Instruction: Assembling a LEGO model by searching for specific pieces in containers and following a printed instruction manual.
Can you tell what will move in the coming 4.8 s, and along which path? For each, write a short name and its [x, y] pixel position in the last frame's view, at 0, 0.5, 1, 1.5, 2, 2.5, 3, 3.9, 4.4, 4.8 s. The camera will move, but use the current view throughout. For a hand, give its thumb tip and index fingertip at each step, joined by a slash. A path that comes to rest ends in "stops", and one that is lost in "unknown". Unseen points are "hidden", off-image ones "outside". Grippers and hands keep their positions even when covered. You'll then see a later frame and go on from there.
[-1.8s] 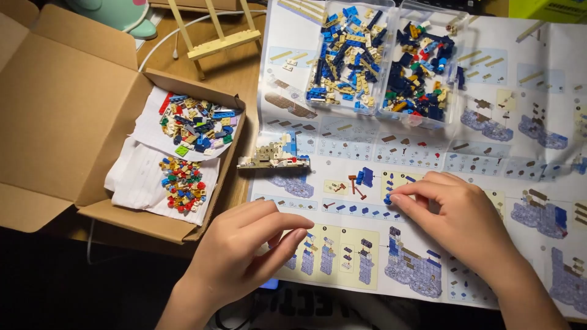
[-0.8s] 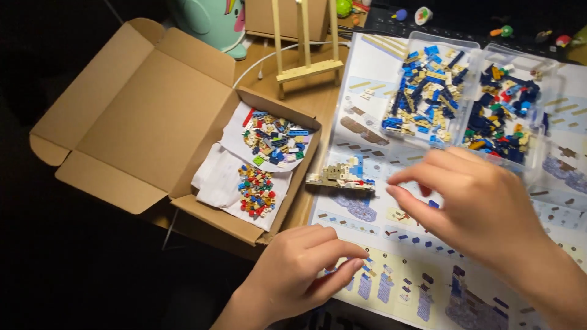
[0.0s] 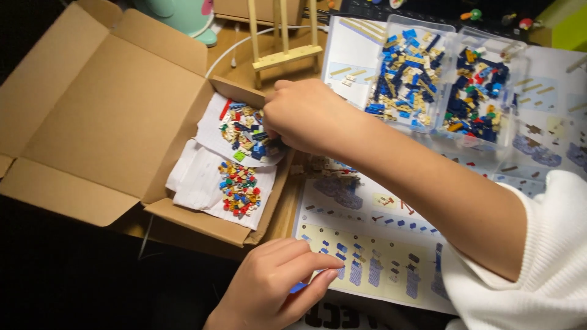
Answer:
small blue plate: hidden hidden [357, 163] [420, 201] [422, 213] stops
left hand: [333, 270]/[336, 269] [339, 270]/[344, 263] [352, 267]/[357, 261] [390, 247]/[393, 244] [372, 227]/[383, 218] [358, 263]/[397, 236] [374, 268]/[407, 234] [387, 269]/[395, 238] [378, 269]/[394, 237] [376, 264]/[397, 234]
right hand: [288, 125]/[280, 134] [281, 115]/[281, 124] [378, 161]/[375, 160] [434, 198]/[421, 197] [447, 222]/[430, 212] [420, 281]/[410, 241] [427, 260]/[420, 235] [419, 268]/[406, 237] [415, 269]/[407, 233] [415, 272]/[407, 234]

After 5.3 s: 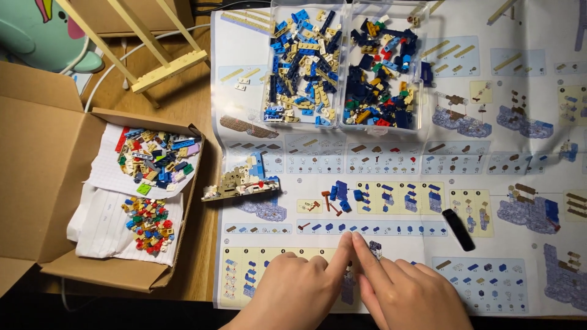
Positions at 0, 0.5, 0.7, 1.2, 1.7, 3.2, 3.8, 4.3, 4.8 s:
small light blue brick: hidden hidden hidden hidden [307, 117] [357, 216] [348, 211] stops
left hand: [325, 276]/[346, 235] [324, 257]/[335, 237] [325, 253]/[337, 237] [325, 256]/[339, 243] [324, 255]/[339, 245] [324, 249]/[338, 242] [324, 250]/[339, 242] [323, 253]/[337, 242] [324, 253]/[336, 246]
right hand: [365, 278]/[355, 235] [362, 280]/[354, 237] [365, 281]/[354, 241] [381, 185]/[364, 175] [320, 111]/[317, 118] [367, 220]/[367, 215] [386, 237]/[369, 226] [353, 190]/[337, 166] [307, 97]/[302, 89]

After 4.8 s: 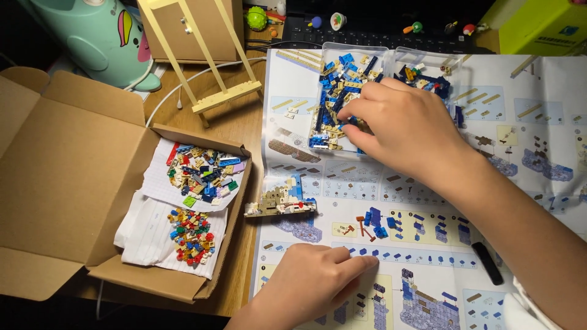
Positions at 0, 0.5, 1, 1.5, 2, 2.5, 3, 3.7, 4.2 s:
left hand: [355, 272]/[368, 266] [355, 272]/[364, 264] [355, 272]/[366, 267] [355, 273]/[364, 267] [354, 273]/[368, 262] [352, 271]/[364, 263] [345, 267]/[362, 258] [329, 201]/[358, 168] [308, 176]/[341, 152]
right hand: [349, 126]/[344, 119] [367, 102]/[360, 100] [384, 105]/[378, 104] [390, 99]/[381, 97] [373, 107]/[378, 113] [393, 103]/[392, 108] [404, 233]/[402, 239] [345, 184]/[339, 177] [374, 92]/[369, 92]

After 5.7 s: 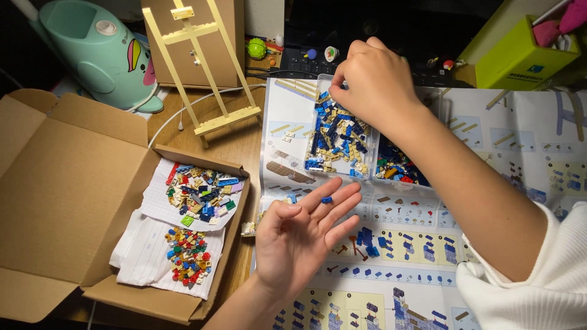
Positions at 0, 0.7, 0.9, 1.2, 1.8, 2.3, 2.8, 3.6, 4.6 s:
right hand: [335, 86]/[339, 90] [335, 87]/[340, 91] [333, 89]/[339, 92] [337, 77]/[339, 83] [347, 182]/[344, 180] [372, 115]/[361, 112] [363, 122]/[356, 113] [335, 103]/[324, 104] [326, 106]/[328, 103]

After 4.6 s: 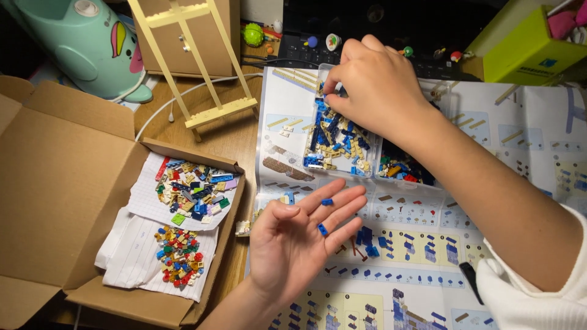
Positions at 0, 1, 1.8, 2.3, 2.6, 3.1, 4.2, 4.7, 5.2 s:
small blue 1x2 plate: [327, 202] [330, 201] [336, 242] hidden hidden hidden hidden hidden hidden
small blue 1x2 plate: [323, 229] [326, 228] [333, 264] hidden hidden hidden hidden hidden hidden
small blue 1x2 plate: hidden [323, 89] [340, 251] hidden hidden hidden hidden hidden hidden
left hand: [298, 208]/[344, 185] [298, 206]/[346, 182] [314, 227]/[349, 233] [384, 307]/[372, 303] [354, 305]/[373, 303] [351, 293]/[363, 290] [337, 291]/[340, 289] outside outside/[14, 310]
right hand: [329, 96]/[331, 92] [333, 92]/[332, 86] [446, 234]/[422, 219] [369, 273]/[335, 254] [358, 255]/[368, 276] [405, 247]/[399, 224] [407, 242]/[401, 225] unknown

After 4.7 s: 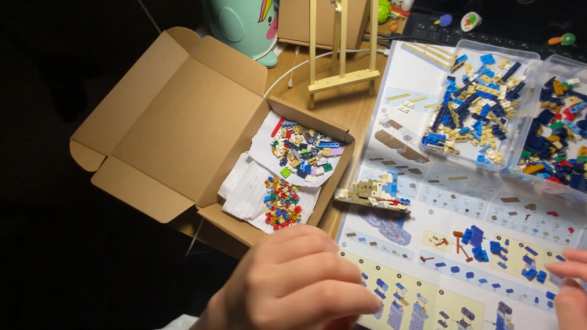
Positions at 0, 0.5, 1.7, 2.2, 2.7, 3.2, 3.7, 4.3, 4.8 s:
left hand: [357, 315]/[372, 297] [173, 220]/[186, 211] [167, 204]/[181, 197] [171, 207]/[184, 201] [209, 224]/[222, 236] [310, 240]/[326, 262] [377, 209]/[376, 207] [407, 180]/[417, 167] [428, 207]/[438, 186]

